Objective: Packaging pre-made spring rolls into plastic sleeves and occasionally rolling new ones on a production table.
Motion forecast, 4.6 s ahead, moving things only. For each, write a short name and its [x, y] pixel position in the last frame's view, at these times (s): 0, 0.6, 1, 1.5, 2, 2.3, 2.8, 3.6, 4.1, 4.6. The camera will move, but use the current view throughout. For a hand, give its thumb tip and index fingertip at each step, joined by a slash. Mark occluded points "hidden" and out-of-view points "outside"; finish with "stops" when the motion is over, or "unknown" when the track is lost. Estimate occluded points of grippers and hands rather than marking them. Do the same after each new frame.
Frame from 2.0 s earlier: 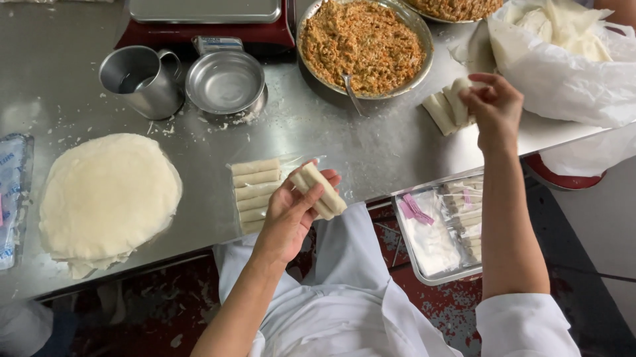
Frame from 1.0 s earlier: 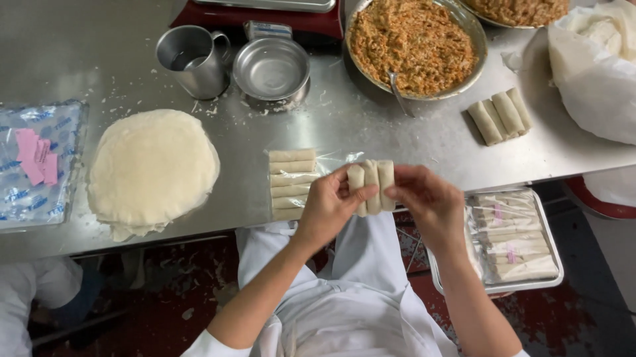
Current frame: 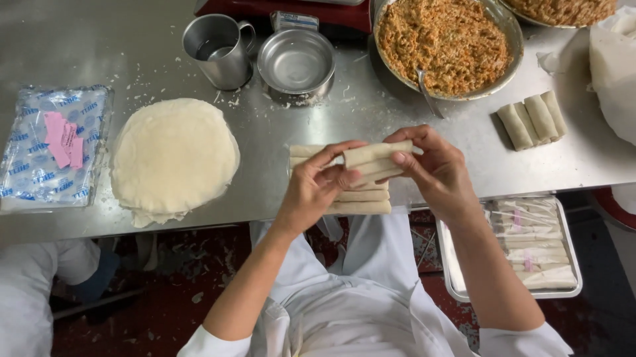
bunch of spring rolls: [379, 162] [393, 143] [463, 180] [404, 168] [369, 164] [359, 157] [359, 157] hidden hidden hidden
clear plastic sleeve of spring rolls: [340, 193] [340, 193] [343, 179] [353, 185] [346, 184] [344, 180] [341, 173] [331, 178] [333, 188] [347, 221]
left hand: [364, 182]/[363, 145] [366, 145]/[375, 119] [384, 164]/[399, 173] [404, 153]/[401, 154] [407, 140]/[401, 144] [393, 134]/[390, 140] [337, 167]/[336, 143] [386, 149]/[381, 142] [401, 142]/[389, 150] [353, 188]/[355, 184]
right hand: [394, 155]/[390, 140] [400, 146]/[403, 121] [471, 175]/[453, 164] [411, 178]/[407, 159] [389, 160]/[390, 154] [398, 164]/[393, 148] [410, 161]/[398, 147] [405, 188]/[416, 153] [390, 196]/[404, 175] [364, 200]/[395, 211]

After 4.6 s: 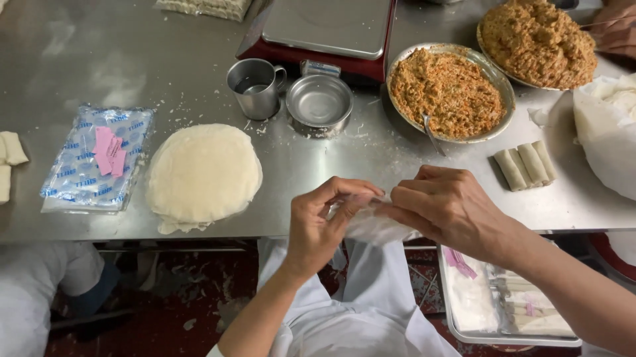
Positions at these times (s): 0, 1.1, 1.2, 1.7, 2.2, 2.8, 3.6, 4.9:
clear plastic sleeve of spring rolls: [370, 218] outside [355, 3] [360, 5] [352, 4] [344, 260] [449, 211] [447, 187]
left hand: [373, 197]/[375, 193] [360, 191]/[344, 164] [360, 190]/[345, 165] [368, 192]/[343, 154] [368, 192]/[351, 162] [340, 255]/[336, 233] [432, 216]/[432, 197] [182, 224]/[176, 188]
right hand: [382, 207]/[406, 219] outside outside/[400, 15] outside/[461, 12] [376, 1]/[362, 13] [390, 289]/[385, 273] [477, 247]/[467, 251] [191, 196]/[186, 189]

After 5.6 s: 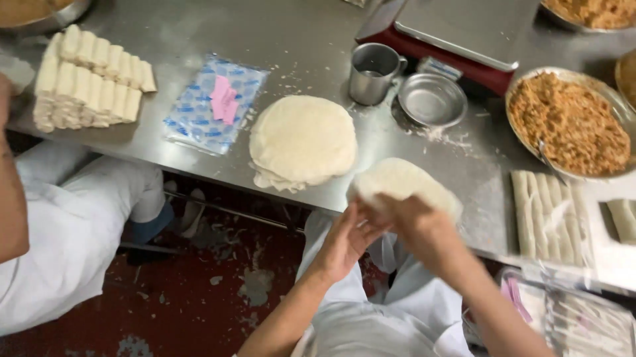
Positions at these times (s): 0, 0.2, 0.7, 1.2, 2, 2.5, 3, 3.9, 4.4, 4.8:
spring roll wrapper: [405, 188] [400, 207] [408, 203] [409, 199] [406, 212] [423, 210] [436, 182] [423, 188] [410, 194] [413, 198]
spring roll wrapper: hidden hidden hidden hidden [385, 217] [373, 199] [308, 146] stops
left hand: [354, 207]/[377, 195] [351, 216]/[363, 201] [379, 211]/[380, 210] [375, 204]/[379, 209] [389, 196]/[388, 183] [377, 176]/[381, 167] [327, 129]/[317, 97] [427, 226]/[441, 208] [406, 238]/[425, 199] [420, 242]/[434, 205]
right hand: [381, 221]/[377, 197] [394, 237]/[393, 210] [380, 221]/[385, 214] [422, 201]/[418, 204] [419, 208]/[422, 198] [440, 188]/[430, 178] [451, 153]/[462, 169] [414, 113]/[423, 108] [414, 189]/[419, 158] [410, 166]/[416, 140]

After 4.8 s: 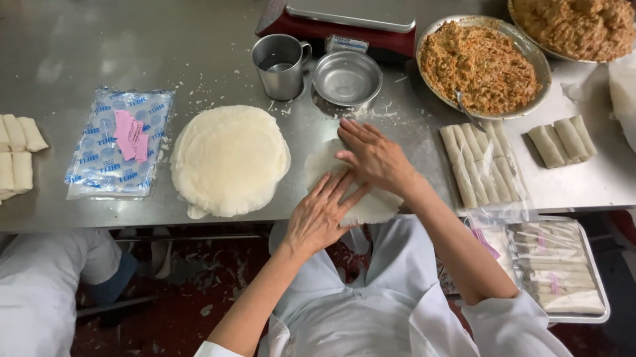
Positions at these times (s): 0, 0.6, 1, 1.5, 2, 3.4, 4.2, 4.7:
metal fork: [468, 110] [468, 95] [539, 61] [518, 70] [513, 77] [391, 185] [508, 121] [508, 121]
portion of orange filling: hidden hidden hidden hidden [490, 68] [357, 194] stops
small scrap of orange filling: hidden hidden hidden hidden hidden [403, 126] [403, 126] [392, 133]
left hand: [366, 226]/[369, 187] [346, 215]/[339, 160] [359, 214]/[364, 182] [354, 218]/[363, 182] [358, 215]/[363, 183] [357, 213]/[347, 171] stops
right hand: [335, 156]/[335, 127] [478, 128]/[476, 118] [564, 70]/[554, 63] [543, 76]/[536, 81] [524, 90]/[524, 82] [415, 192]/[408, 191] [417, 130]/[407, 111] [389, 135]/[385, 116]

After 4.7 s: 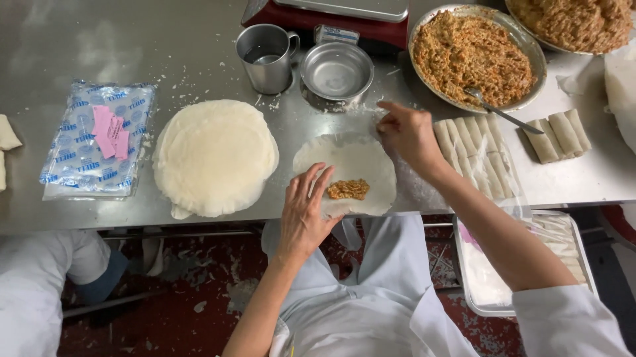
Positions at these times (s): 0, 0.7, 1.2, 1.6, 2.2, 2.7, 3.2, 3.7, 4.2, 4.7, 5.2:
spring roll wrapper: [345, 176] [345, 176] [350, 160] [344, 164] [342, 159] [355, 154] [345, 152] [343, 154] [343, 155] [336, 154] [342, 154]
portion of orange filling: [348, 189] [348, 189] [345, 184] [342, 179] [339, 173] hidden hidden hidden hidden hidden hidden
left hand: [344, 213]/[332, 165] [348, 210]/[331, 167] [342, 175]/[329, 175] [344, 194]/[346, 174] [309, 181]/[309, 181] [338, 175]/[341, 172] [341, 182]/[354, 168] [345, 187]/[348, 165] [344, 190]/[347, 168] [345, 192]/[348, 168] [344, 183]/[338, 147]
right hand: [379, 129]/[375, 109] [458, 89]/[437, 57] [367, 170]/[349, 151] [357, 191]/[343, 170] [391, 165]/[379, 166] [339, 177]/[338, 131] [379, 178]/[359, 160] [344, 89]/[340, 80] [345, 117]/[341, 105] [331, 163]/[316, 131] [350, 176]/[354, 168]

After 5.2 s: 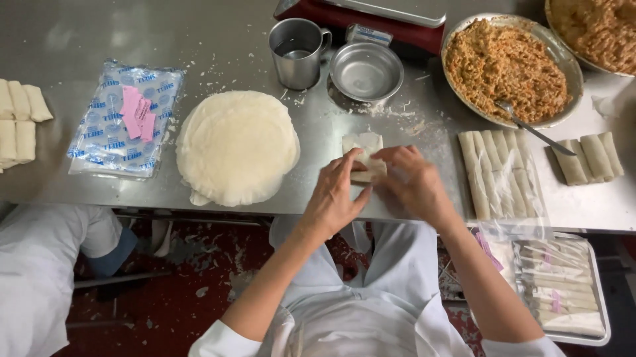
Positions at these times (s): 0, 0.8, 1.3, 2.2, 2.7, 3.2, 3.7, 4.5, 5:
clear plastic sleeve of spring rolls: [499, 176] [499, 176] [499, 176] [499, 176] [499, 176] [499, 176] [499, 176] [510, 189] [410, 188]
spring roll wrapper: [364, 157] [366, 153] [366, 145] [367, 130] [385, 205] [405, 202] [444, 224] [583, 247] [508, 187]
left hand: [366, 186]/[363, 149] [355, 168]/[359, 168] [357, 158]/[363, 147] [359, 145]/[362, 125] [381, 212]/[388, 195] [402, 218]/[396, 189] [435, 226]/[440, 209] [483, 169]/[491, 158] [420, 221]/[442, 196]
right hand: [372, 180]/[378, 171] [375, 164]/[374, 151] [373, 162]/[370, 158] [377, 141]/[373, 127] [398, 208]/[395, 183] [413, 204]/[419, 186] [452, 241]/[466, 205] [580, 256]/[576, 239] [507, 203]/[494, 194]

